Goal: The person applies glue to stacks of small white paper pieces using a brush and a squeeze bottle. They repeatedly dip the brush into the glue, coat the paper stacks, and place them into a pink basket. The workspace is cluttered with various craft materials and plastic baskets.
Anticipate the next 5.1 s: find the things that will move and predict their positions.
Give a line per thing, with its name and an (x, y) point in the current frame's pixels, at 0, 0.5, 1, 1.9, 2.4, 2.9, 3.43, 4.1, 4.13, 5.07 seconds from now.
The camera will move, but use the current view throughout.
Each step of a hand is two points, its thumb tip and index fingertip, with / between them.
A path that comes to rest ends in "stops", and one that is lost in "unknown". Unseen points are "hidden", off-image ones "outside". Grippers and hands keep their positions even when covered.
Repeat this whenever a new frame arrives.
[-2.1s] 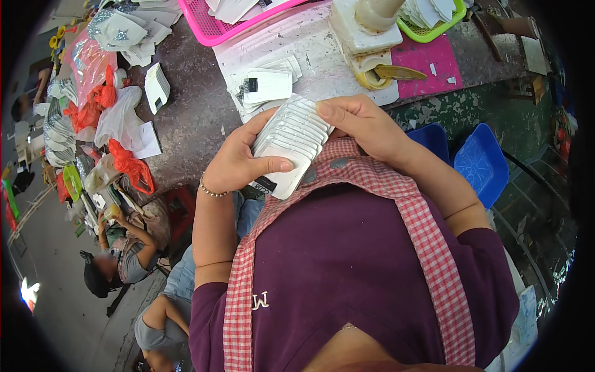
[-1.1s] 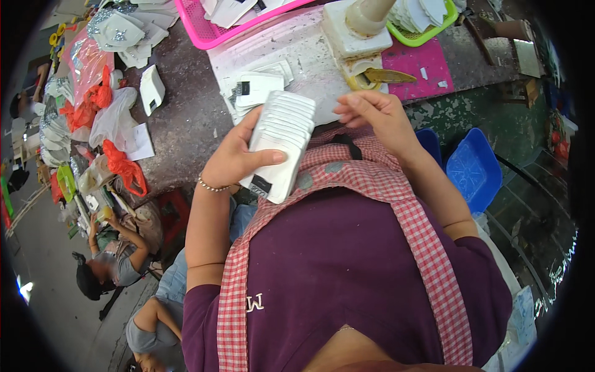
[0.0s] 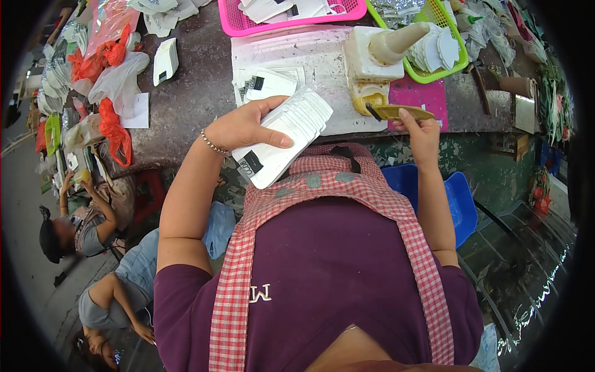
stack of white paper pieces with black tabs: (284, 137) (280, 142) (274, 140) (267, 148) (268, 154) (256, 156) (256, 150) (216, 130) (210, 132) (152, 105)
yellow-handled glue brush: (400, 113) (345, 138) (337, 140) (344, 124) (328, 82) (344, 126) (339, 146) (355, 99) (359, 96) (404, 113)
left hand: (291, 147)/(297, 107) (292, 155)/(303, 114) (286, 150)/(297, 112) (272, 153)/(286, 106) (268, 161)/(286, 115) (248, 162)/(265, 114) (250, 152)/(257, 108) (217, 127)/(209, 108) (211, 127)/(203, 111) (147, 106)/(134, 108)
right hand: (400, 113)/(396, 110) (357, 146)/(345, 134) (349, 151)/(337, 137) (354, 132)/(342, 122) (329, 83)/(324, 80) (352, 127)/(341, 118) (350, 150)/(334, 142) (362, 110)/(357, 99) (367, 104)/(364, 92) (407, 112)/(406, 113)

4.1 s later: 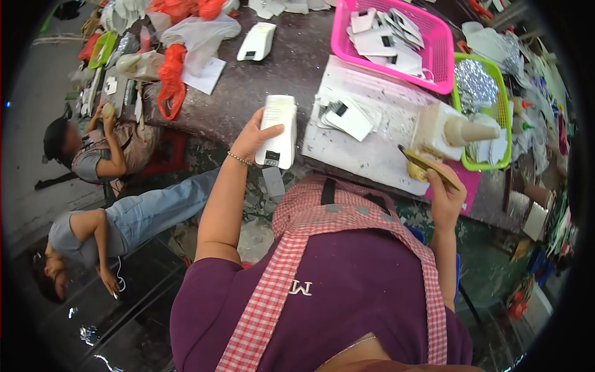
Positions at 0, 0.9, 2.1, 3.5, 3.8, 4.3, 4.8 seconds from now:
stack of white paper pieces with black tabs: (277, 131) (218, 76) (226, 73) stops
stack of white paper pieces with black tabs: (349, 116) (349, 116) (353, 121) (351, 130) (343, 110) (361, 131) (373, 171)
yellow-handled glue brush: (429, 166) (447, 189) (440, 177) stops
left hand: (284, 128)/(277, 109) (215, 74)/(200, 69) (342, 135)/(341, 114) (359, 137)/(348, 114) (352, 120)/(344, 104) (337, 129)/(336, 89) (362, 167)/(369, 148)
right hand: (430, 173)/(431, 163) (449, 189)/(447, 189) (366, 140)/(375, 105) (349, 133)/(357, 108) (353, 127)/(362, 105) (377, 153)/(383, 144) (394, 188)/(399, 185)

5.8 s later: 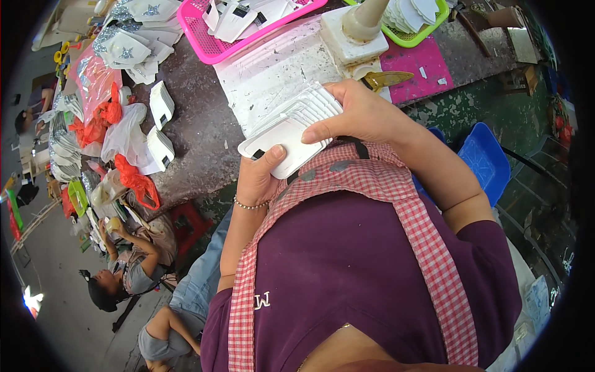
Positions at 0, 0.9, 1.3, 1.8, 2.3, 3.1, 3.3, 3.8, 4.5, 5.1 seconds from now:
stack of white paper pieces with black tabs: (290, 131) (307, 141) (303, 138) (296, 141) (286, 149) (285, 165) (283, 162) (272, 157) (263, 165) (240, 163)
yellow-handled glue brush: (388, 79) (388, 79) (388, 78) (387, 88) (342, 143) (322, 100) (321, 95) (316, 108) (305, 154) (318, 114)
left hand: (282, 146)/(281, 119) (308, 151)/(309, 120) (304, 142)/(304, 113) (299, 146)/(300, 115) (291, 154)/(293, 124) (286, 175)/(293, 133) (278, 170)/(286, 131) (269, 159)/(273, 125) (262, 166)/(262, 133) (238, 162)/(234, 145)
right hand: (304, 136)/(308, 119) (356, 93)/(351, 103) (386, 73)/(385, 73) (386, 92)/(382, 84) (351, 145)/(337, 135) (327, 98)/(321, 92) (328, 97)/(319, 89) (330, 117)/(316, 101) (322, 150)/(306, 143) (339, 110)/(329, 100)

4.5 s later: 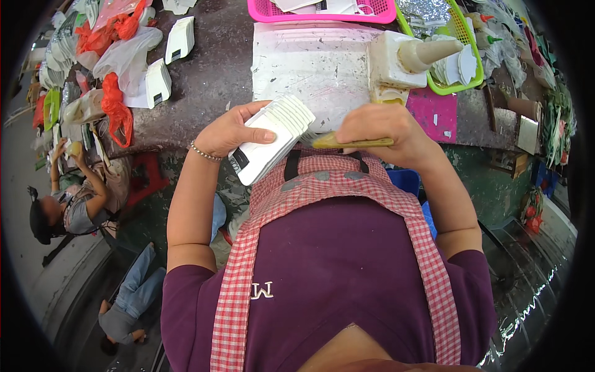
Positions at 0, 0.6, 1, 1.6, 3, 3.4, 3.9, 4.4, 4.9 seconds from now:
stack of white paper pieces with black tabs: (271, 139) (239, 129) (168, 129) (161, 130) stops
stack of white paper pieces with black tabs: hidden hidden hidden hidden outside (335, 27) (295, 80) (296, 84) (298, 67)
yellow-handled glue brush: (349, 141) (360, 112) (434, 118) (410, 112) stops
left hand: (275, 138)/(283, 107) (240, 126)/(239, 109) (166, 125)/(166, 125) (176, 90)/(172, 86) (327, 4)/outside (315, 36)/(330, 6) (309, 103)/(273, 59) (292, 89)/(276, 64) (267, 73)/(272, 63)
right hand: (350, 146)/(341, 133) (371, 117)/(367, 105) (442, 118)/(438, 112) (402, 115)/(410, 109) (381, 139)/(382, 126) (351, 49)/(357, 13) (298, 96)/(301, 60) (296, 101)/(298, 70) (298, 87)/(298, 59)

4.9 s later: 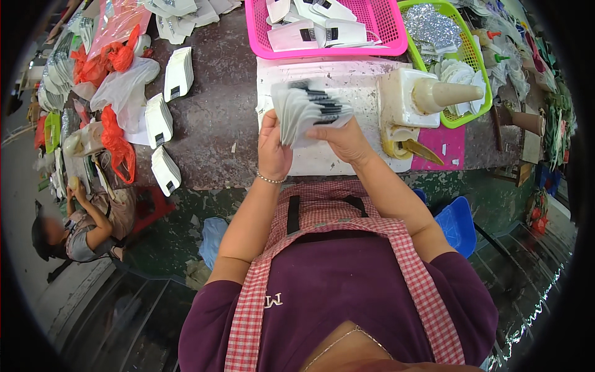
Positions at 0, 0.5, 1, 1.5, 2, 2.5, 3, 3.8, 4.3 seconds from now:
stack of white paper pieces with black tabs: (309, 112) (310, 126) (308, 132) (298, 133) (302, 143) (293, 146) (299, 153) (315, 172) (317, 170)
left hand: (275, 119)/(280, 105) (282, 132)/(292, 100) (277, 130)/(292, 101) (307, 148)/(286, 115) (299, 154)/(288, 133) (302, 152)/(287, 132) (287, 164)/(286, 133) (299, 189)/(302, 150) (301, 187)/(303, 149)
right hand: (310, 137)/(308, 103) (304, 138)/(318, 96) (305, 134)/(305, 118) (307, 146)/(306, 120) (325, 143)/(319, 115) (312, 153)/(299, 127) (316, 171)/(321, 136) (335, 188)/(339, 168) (337, 185)/(338, 158)

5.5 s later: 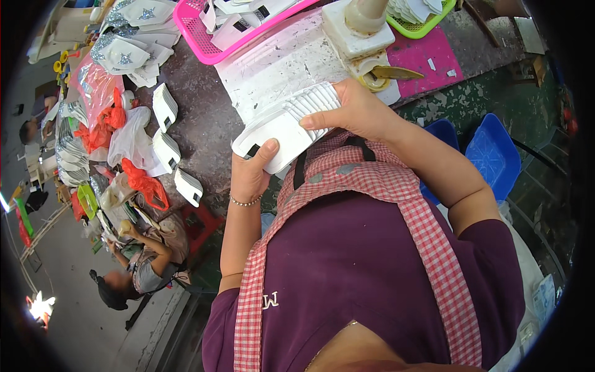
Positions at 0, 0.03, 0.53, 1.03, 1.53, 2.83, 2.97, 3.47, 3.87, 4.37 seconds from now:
stack of white paper pieces with black tabs: (285, 128) (286, 128) (303, 133) (304, 129) (307, 127) (293, 145) (293, 143) (296, 152) (289, 145) (287, 149)
yellow-handled glue brush: (396, 73) (396, 73) (396, 73) (396, 73) (400, 81) (355, 135) (351, 127) (332, 115) (370, 107) (347, 68)
left hand: (277, 142)/(271, 116) (278, 141)/(271, 115) (288, 169)/(251, 90) (308, 141)/(304, 104) (312, 137)/(308, 100) (297, 152)/(302, 116) (299, 152)/(304, 116) (302, 158)/(309, 125) (291, 154)/(293, 110) (282, 161)/(285, 112)
right hand: (306, 126)/(299, 105) (306, 127)/(300, 106) (323, 137)/(318, 116) (395, 92)/(393, 91) (400, 85)/(400, 78) (364, 137)/(351, 127) (356, 132)/(346, 121) (337, 120)/(328, 112) (373, 112)/(364, 102) (349, 74)/(342, 70)

